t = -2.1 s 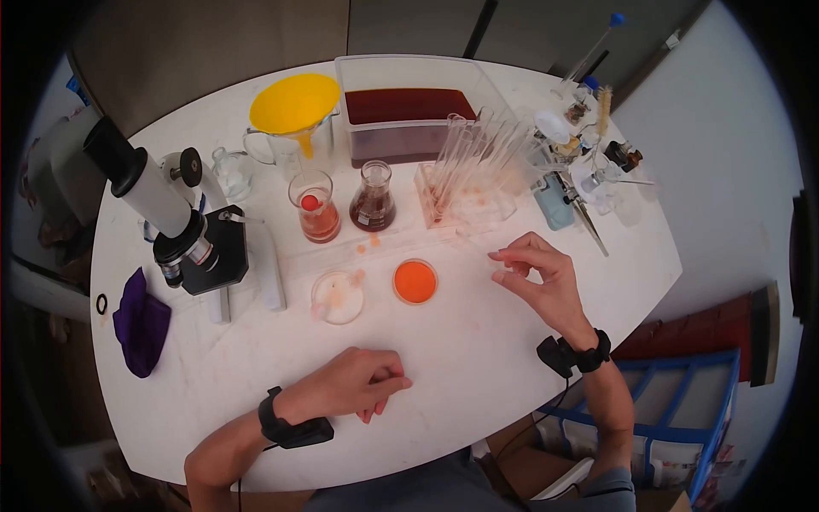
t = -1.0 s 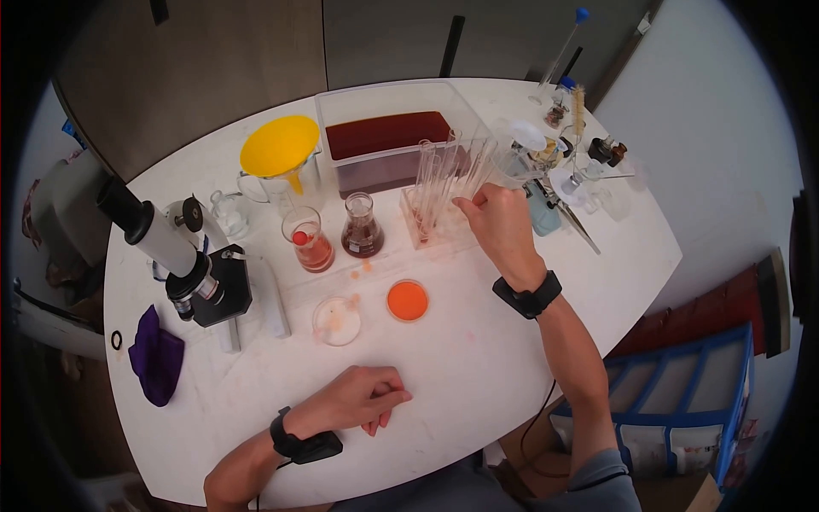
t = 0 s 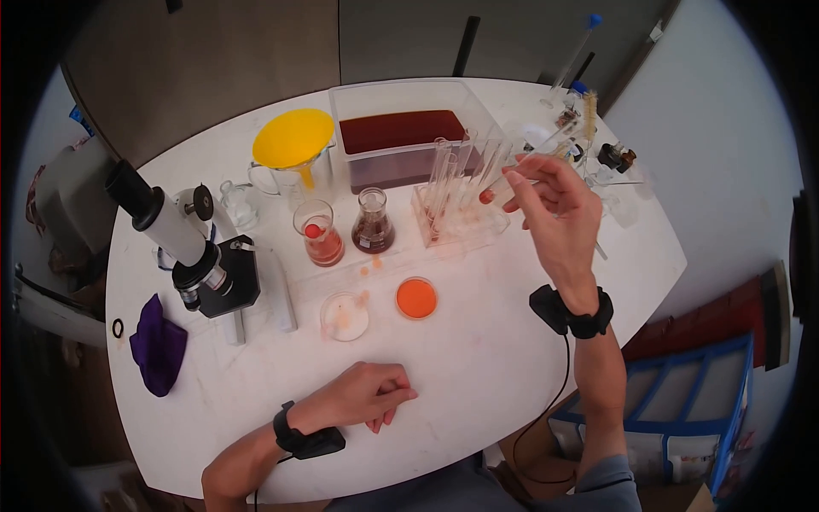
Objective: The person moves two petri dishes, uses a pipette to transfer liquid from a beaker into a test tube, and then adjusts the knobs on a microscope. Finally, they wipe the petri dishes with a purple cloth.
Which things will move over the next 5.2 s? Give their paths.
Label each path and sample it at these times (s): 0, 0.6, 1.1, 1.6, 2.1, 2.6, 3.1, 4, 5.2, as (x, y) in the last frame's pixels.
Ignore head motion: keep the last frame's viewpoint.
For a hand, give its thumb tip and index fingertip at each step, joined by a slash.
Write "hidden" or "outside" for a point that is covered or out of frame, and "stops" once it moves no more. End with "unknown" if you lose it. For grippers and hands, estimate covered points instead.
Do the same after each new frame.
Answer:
glass test tube: (526, 163) (483, 261) (462, 283) (462, 278) (456, 286) (465, 295) (479, 279) (493, 187) hidden
right hand: (513, 179)/(517, 164) (492, 268)/(486, 248) (493, 289)/(471, 268) (496, 289)/(469, 264) (490, 301)/(466, 274) (494, 312)/(473, 285) (487, 297)/(487, 278) (483, 219)/(492, 214) (450, 191)/(449, 169)

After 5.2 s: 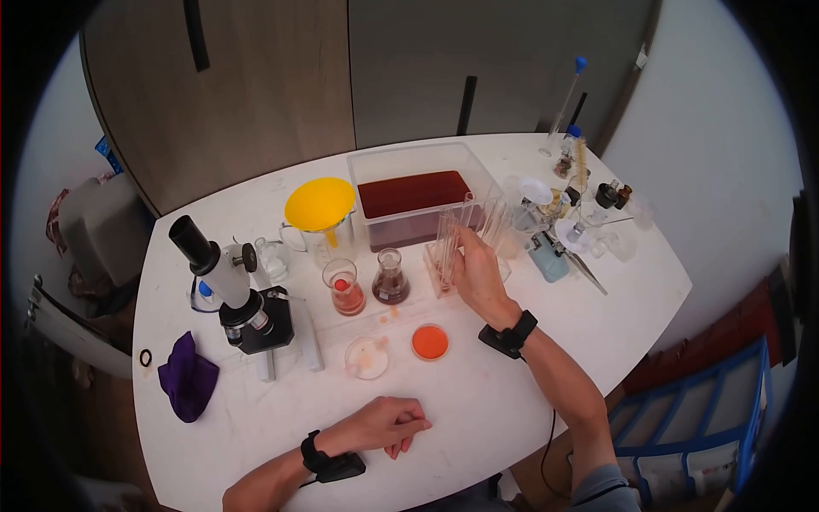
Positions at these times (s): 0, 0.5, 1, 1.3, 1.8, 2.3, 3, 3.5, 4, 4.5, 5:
glass test tube: (452, 248) (452, 246) (458, 233) (498, 221) (505, 302) (470, 327) (459, 327) (460, 335) (468, 341) (526, 280) (498, 229)
right hand: (455, 248)/(453, 228) (453, 249)/(451, 235) (455, 240)/(460, 231) (484, 238)/(491, 225) (497, 312)/(495, 302) (496, 334)/(475, 316) (486, 338)/(463, 319) (485, 348)/(464, 327) (491, 349)/(481, 335) (518, 311)/(516, 296) (502, 236)/(503, 227)

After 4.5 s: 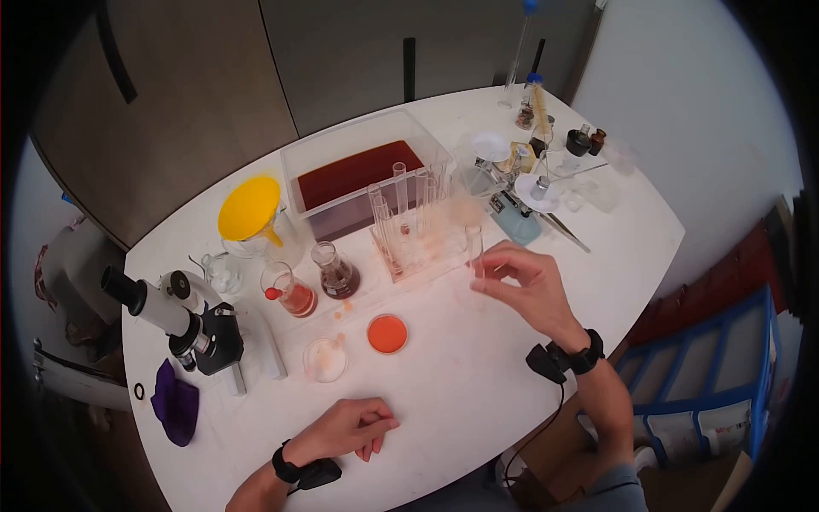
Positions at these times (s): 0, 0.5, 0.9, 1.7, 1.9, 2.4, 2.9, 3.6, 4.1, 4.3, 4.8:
glass test tube: (476, 256) (447, 198) hidden hidden hidden hidden hidden hidden hidden hidden hidden
glass test tube: hidden hidden hidden (403, 219) (420, 242) (428, 284) (424, 318) (431, 316) (431, 326) (435, 328) (441, 329)
right hand: (471, 295)/(467, 277) (452, 205)/(453, 194) (460, 235)/(458, 225) (395, 232)/(400, 224) (416, 243)/(420, 229) (432, 295)/(418, 278) (449, 322)/(422, 306) (440, 328)/(403, 310) (438, 343)/(410, 318) (439, 344)/(415, 319) (447, 345)/(422, 320)

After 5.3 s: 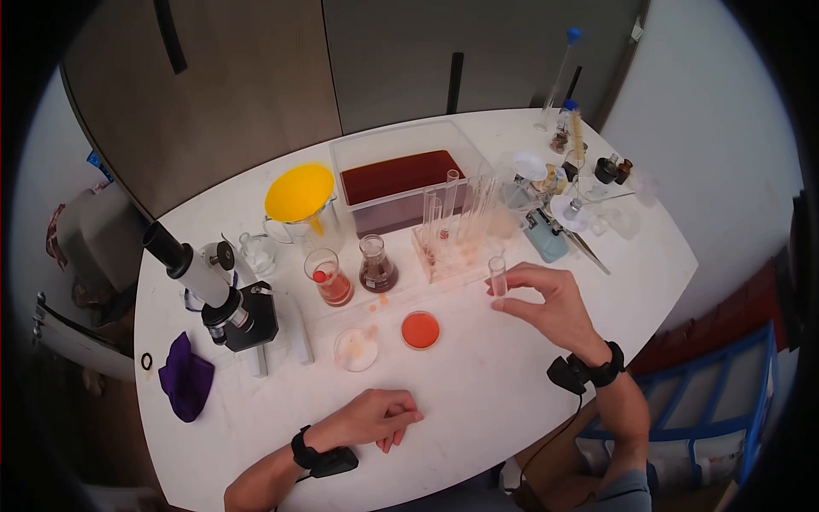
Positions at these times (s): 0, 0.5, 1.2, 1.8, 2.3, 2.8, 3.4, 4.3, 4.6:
glass test tube: (498, 280) (503, 205) hidden hidden hidden hidden hidden hidden hidden
glass test tube: hidden hidden (442, 225) (475, 205) (473, 303) (471, 308) (479, 310) (480, 306) (485, 306)
glass test tube: (429, 233) (429, 233) (429, 233) (429, 233) (429, 233) (429, 233) (428, 214) stops
left hand: (420, 418)/(412, 427) (418, 419)/(414, 426) (420, 417)/(410, 426) (417, 416)/(409, 426) (417, 415)/(407, 425) (419, 415)/(409, 425) (437, 226)/(420, 207) (431, 213)/(422, 212) (430, 226)/(419, 210)
right hand: (497, 304)/(491, 286) (498, 218)/(504, 205) (433, 238)/(441, 224) (467, 219)/(471, 209) (474, 317)/(457, 300) (483, 321)/(457, 300) (476, 327)/(464, 309) (482, 322)/(464, 299) (482, 324)/(460, 300)

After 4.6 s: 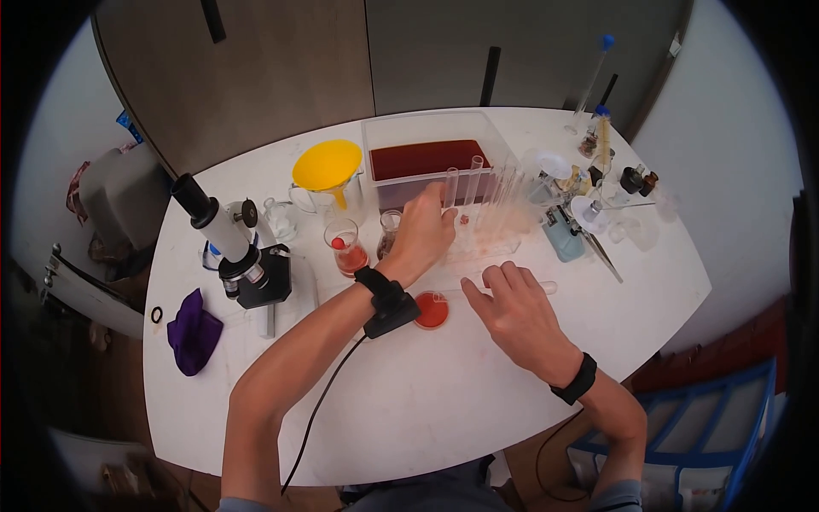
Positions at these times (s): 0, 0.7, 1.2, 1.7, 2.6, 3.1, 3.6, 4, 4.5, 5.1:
glass test tube: (495, 292) (543, 197) (522, 209) hidden hidden hidden hidden hidden hidden hidden
glass test tube: (449, 200) (448, 204) (453, 197) (400, 233) (473, 296) (474, 296) (461, 284) (469, 305) (495, 206) (487, 199)
left hand: (451, 209)/(442, 193) (440, 220)/(431, 195) (453, 202)/(449, 199) (408, 246)/(409, 241) (410, 375)/(408, 375) (410, 375)/(408, 375) (409, 375)/(407, 375) (408, 377)/(406, 377) (409, 378)/(407, 376) (461, 244)/(451, 215)
right hand: (490, 310)/(472, 283) (538, 215)/(542, 204) (515, 221)/(523, 221) (511, 256)/(524, 238) (506, 302)/(497, 291) (509, 300)/(498, 286) (503, 287)/(490, 270) (499, 311)/(491, 294) (478, 227)/(489, 211) (471, 217)/(481, 208)

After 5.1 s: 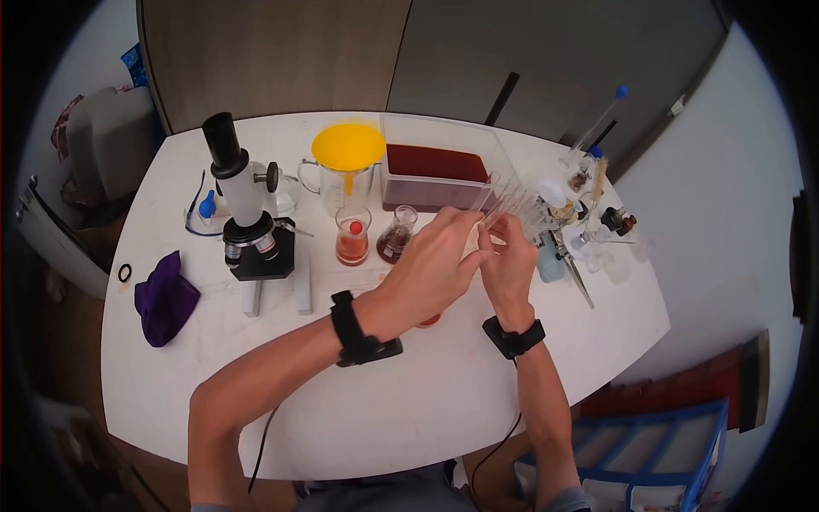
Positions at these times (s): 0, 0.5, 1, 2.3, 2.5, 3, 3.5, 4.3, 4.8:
small glass petri dish: (429, 320) (429, 320) (429, 320) (501, 209) (510, 164) (489, 145) (473, 149) (473, 125) (485, 136)
left hand: (482, 248)/(477, 221) (501, 209)/(493, 204) (485, 221)/(479, 205) (418, 373)/(412, 378) (417, 373)/(412, 379) stops
right hand: (484, 226)/(494, 219) (509, 275)/(515, 259) (429, 338)/(445, 284) (491, 234)/(504, 195) (502, 186)/(510, 151) (485, 160)/(489, 136) (480, 162)/(477, 136) (489, 131)/(479, 126) (500, 145)/(486, 127)

